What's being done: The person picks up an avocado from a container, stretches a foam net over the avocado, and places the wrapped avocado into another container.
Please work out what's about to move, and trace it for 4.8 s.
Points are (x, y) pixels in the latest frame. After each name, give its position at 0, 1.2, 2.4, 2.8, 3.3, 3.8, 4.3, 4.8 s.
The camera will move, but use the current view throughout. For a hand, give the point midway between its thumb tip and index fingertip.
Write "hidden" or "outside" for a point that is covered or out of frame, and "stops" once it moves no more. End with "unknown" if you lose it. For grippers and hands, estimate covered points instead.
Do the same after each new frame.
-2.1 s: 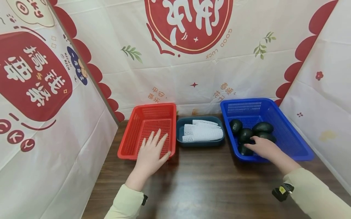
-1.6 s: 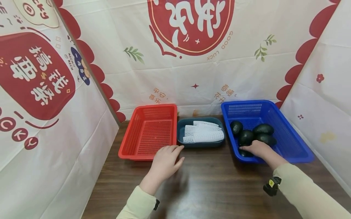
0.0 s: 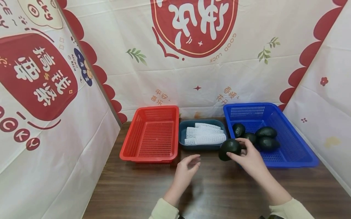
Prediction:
dark green avocado: (230, 150) (206, 162) stops
left hand: (207, 159) (202, 163) (202, 158) (201, 159) (202, 159) (200, 158) (204, 154) (209, 153)
right hand: (237, 145) (218, 160) (219, 158) (218, 159) (218, 159) (218, 156) (218, 152) (224, 141)

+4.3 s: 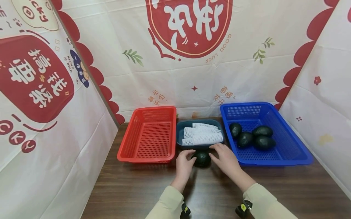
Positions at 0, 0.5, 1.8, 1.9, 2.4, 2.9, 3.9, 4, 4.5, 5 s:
white foam net sleeve: (207, 137) (207, 137) (202, 138) (202, 140) (201, 152) (199, 156) (187, 157) stops
left hand: (201, 154) (206, 153) (204, 148) (204, 148) (206, 151) (204, 152) (191, 152) (191, 152) stops
right hand: (215, 151) (221, 140) (215, 138) (214, 140) (209, 148) (208, 151) (211, 155) (210, 155) (208, 157) (212, 155)

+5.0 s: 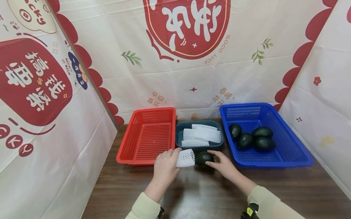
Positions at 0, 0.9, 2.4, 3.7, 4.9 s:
dark green avocado: (204, 159) (207, 152) (199, 156) (194, 154) (192, 156)
white foam net sleeve: (184, 158) (182, 156) (191, 157) stops
left hand: (188, 155) (185, 153) (195, 153) (196, 149) (200, 152)
right hand: (212, 156) (219, 150) (205, 155) (205, 153) (204, 157)

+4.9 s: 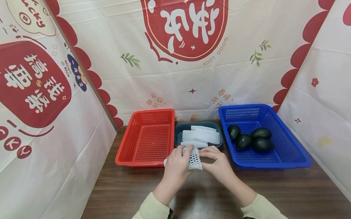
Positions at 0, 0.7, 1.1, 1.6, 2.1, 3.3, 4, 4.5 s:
dark green avocado: (191, 158) (193, 157) (197, 155) (198, 149) (191, 150) (179, 147) (161, 145) (159, 145)
white foam net sleeve: (191, 158) (194, 157) (197, 154) (194, 147) (191, 146) (177, 143) (160, 141) (158, 142)
left hand: (199, 154) (201, 155) (203, 157) (198, 157) (191, 146) (180, 142) (168, 141) (166, 144)
right hand: (202, 158) (202, 155) (204, 153) (209, 150) (203, 149) (189, 149) (176, 162) (173, 162)

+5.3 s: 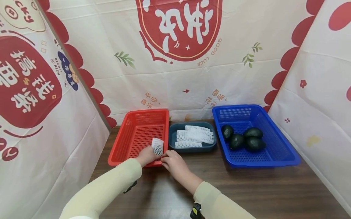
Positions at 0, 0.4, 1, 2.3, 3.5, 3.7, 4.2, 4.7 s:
dark green avocado: (157, 151) (158, 150) (157, 152) (154, 153) (145, 153) stops
white foam net sleeve: (157, 147) (158, 147) (157, 149) (156, 151) (146, 150) stops
dark green avocado: (254, 144) (254, 144) (254, 144) (254, 144) (254, 144) (254, 145) (253, 144) (259, 151)
left hand: (165, 154) (164, 154) (162, 153) (162, 139) (204, 148) (207, 151) (209, 154) (212, 154)
right hand: (166, 163) (166, 163) (166, 163) (190, 146) (254, 139) (254, 140) (257, 145) (259, 147)

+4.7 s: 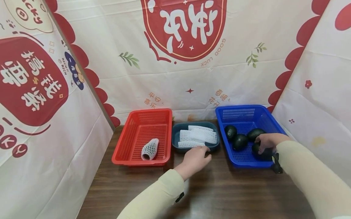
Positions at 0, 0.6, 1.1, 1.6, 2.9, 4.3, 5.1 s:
dark green avocado: (262, 151) (255, 145) (231, 145) (210, 147) (196, 157) (198, 157) (197, 162)
left hand: (216, 154) (220, 152) (217, 153) (205, 150) (193, 157) (192, 157) (190, 160)
right hand: (263, 148) (254, 142) (234, 142) (218, 145) (209, 156) (211, 156) (212, 158)

